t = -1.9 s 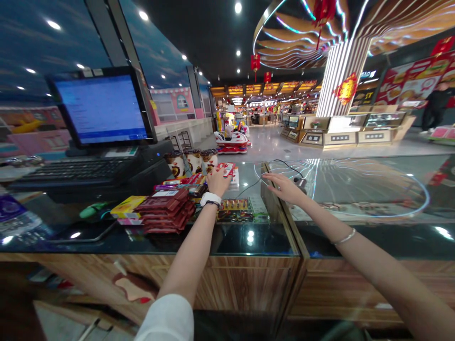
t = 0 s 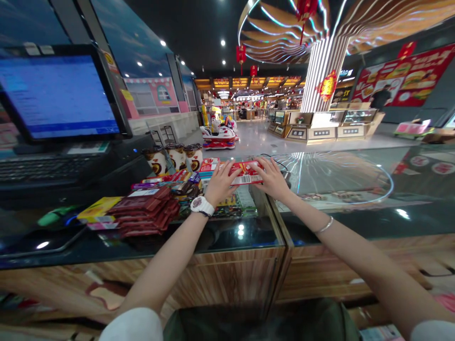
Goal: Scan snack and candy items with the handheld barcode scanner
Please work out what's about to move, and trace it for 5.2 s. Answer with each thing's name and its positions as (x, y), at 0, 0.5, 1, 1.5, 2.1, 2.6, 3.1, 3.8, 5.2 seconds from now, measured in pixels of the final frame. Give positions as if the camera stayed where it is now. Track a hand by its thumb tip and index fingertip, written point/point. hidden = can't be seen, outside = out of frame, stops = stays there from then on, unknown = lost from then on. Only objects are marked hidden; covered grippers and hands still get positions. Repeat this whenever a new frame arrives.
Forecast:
red snack box: (245, 172) (245, 173) (241, 170) (241, 172) (239, 170) (236, 168) stops
black handheld barcode scanner: (286, 180) (286, 180) (286, 180) (280, 183) (277, 183) (281, 159) (264, 171) (258, 179) (265, 189)
left hand: (236, 185)/(242, 170) (235, 185)/(242, 175) (233, 183)/(237, 172) (233, 185)/(237, 174) (233, 183)/(235, 171) (232, 182)/(232, 171) stops
right hand: (254, 182)/(247, 164) (258, 182)/(249, 167) (274, 167)/(266, 154) (288, 186)/(274, 177) (283, 186)/(272, 181) (277, 173)/(278, 163) (267, 183)/(267, 178) (262, 190)/(265, 185) (277, 191)/(263, 185)

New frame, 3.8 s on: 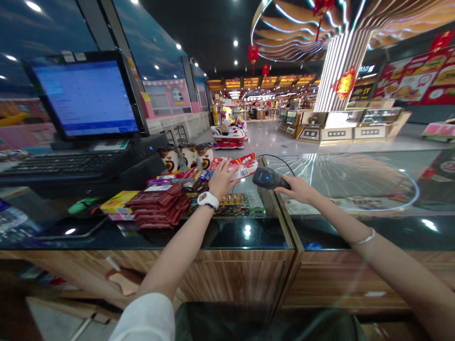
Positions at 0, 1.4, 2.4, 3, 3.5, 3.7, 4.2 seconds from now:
red snack box: (241, 168) (243, 167) (269, 169) (346, 183) (365, 194) (361, 196) (368, 187)
black handheld barcode scanner: (268, 179) (274, 189) (271, 183) stops
left hand: (238, 181)/(239, 169) (239, 180)/(240, 169) (258, 183)/(261, 169) (324, 199)/(329, 181) (348, 205)/(352, 191) (347, 205)/(350, 194) (345, 203)/(350, 196)
right hand: (272, 190)/(274, 185) (287, 192)/(273, 186) (280, 182)/(277, 160) (338, 198)/(337, 177) (356, 207)/(353, 189) (355, 207)/(348, 192) (357, 200)/(355, 191)

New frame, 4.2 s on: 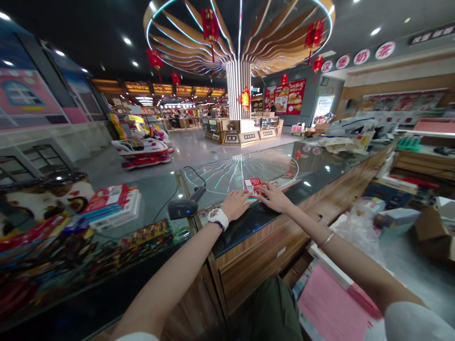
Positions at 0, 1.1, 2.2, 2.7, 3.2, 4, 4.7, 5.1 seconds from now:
red snack box: (254, 188) (250, 171) (250, 166) (252, 171) stops
left hand: (250, 202)/(253, 195) (251, 184)/(252, 177) (250, 180)/(251, 175) (248, 179)/(248, 172) (239, 181)/(239, 170) (140, 214)/(132, 197) (117, 227)/(113, 207) (123, 221)/(117, 210)
right hand: (257, 197)/(256, 189) (250, 181)/(250, 174) (253, 177)/(253, 171) (253, 176)/(253, 167) (241, 179)/(239, 167) (155, 217)/(149, 198) (135, 214)/(117, 202) (134, 214)/(121, 210)

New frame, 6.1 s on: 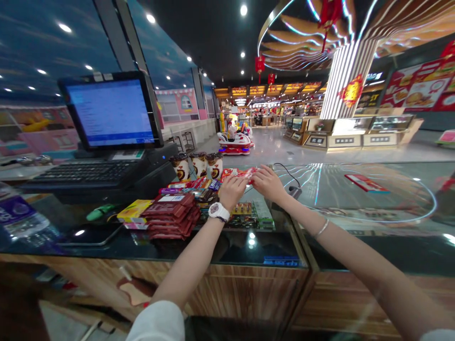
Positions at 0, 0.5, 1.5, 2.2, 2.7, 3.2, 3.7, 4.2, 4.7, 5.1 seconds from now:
red snack box: (243, 176) (269, 180) (271, 175) (266, 173) (265, 174) (261, 172) (257, 170) (254, 171) stops
black handheld barcode scanner: (294, 193) (294, 193) (294, 193) (294, 193) (285, 200) (287, 185) (293, 177) (284, 183) stops
left hand: (245, 183)/(249, 182) (254, 187)/(258, 189) (259, 185)/(266, 178) (255, 184)/(260, 177) (254, 185)/(258, 178) (253, 183)/(255, 175) (250, 183)/(251, 175) (246, 182)/(248, 175) stops
right hand: (253, 182)/(249, 182) (275, 192)/(272, 174) (279, 184)/(274, 171) (296, 184)/(286, 176) (293, 202)/(279, 195) (291, 194)/(281, 183) (288, 187)/(288, 182) (286, 192)/(287, 185) stops

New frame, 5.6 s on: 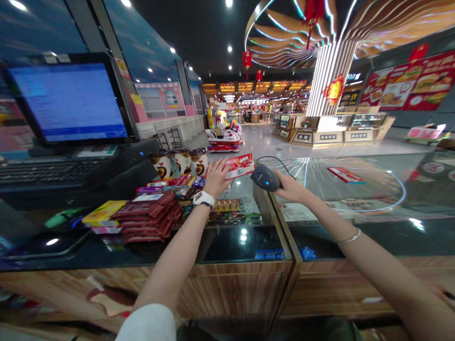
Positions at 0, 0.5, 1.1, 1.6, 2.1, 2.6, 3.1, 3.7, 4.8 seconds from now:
red snack box: (238, 167) (239, 167) (241, 167) (254, 168) (264, 172) (309, 167) (343, 182) (347, 162) (342, 164)
black handheld barcode scanner: (266, 178) (265, 194) stops
left hand: (232, 178)/(233, 170) (231, 179)/(234, 170) (233, 179)/(236, 171) (243, 180)/(245, 172) (255, 184)/(259, 175) (299, 179)/(301, 171) (324, 186)/(333, 177) (341, 178)/(345, 166) (337, 182)/(339, 174)
right hand: (271, 190)/(266, 177) (274, 196)/(258, 188) (275, 200)/(256, 193) (273, 180)/(267, 165) (275, 182)/(268, 169) (319, 179)/(310, 168) (352, 197)/(346, 180) (348, 169)/(356, 164) (341, 171)/(348, 168)

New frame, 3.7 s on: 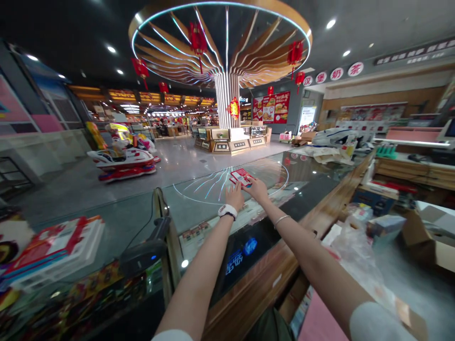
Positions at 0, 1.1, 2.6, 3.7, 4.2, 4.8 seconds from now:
red snack box: (48, 243) (48, 243) (48, 243) (48, 243) (48, 243) (51, 260)
left hand: (240, 194)/(241, 182) (239, 198)/(240, 189) (219, 196)/(221, 184) (61, 265)/(60, 245) (52, 285)/(58, 256) (42, 291)/(66, 271)
right hand: (242, 185)/(247, 179) (241, 186)/(246, 181) (227, 198)/(226, 180) (95, 266)/(72, 242) (91, 266)/(72, 252) (72, 275)/(66, 274)

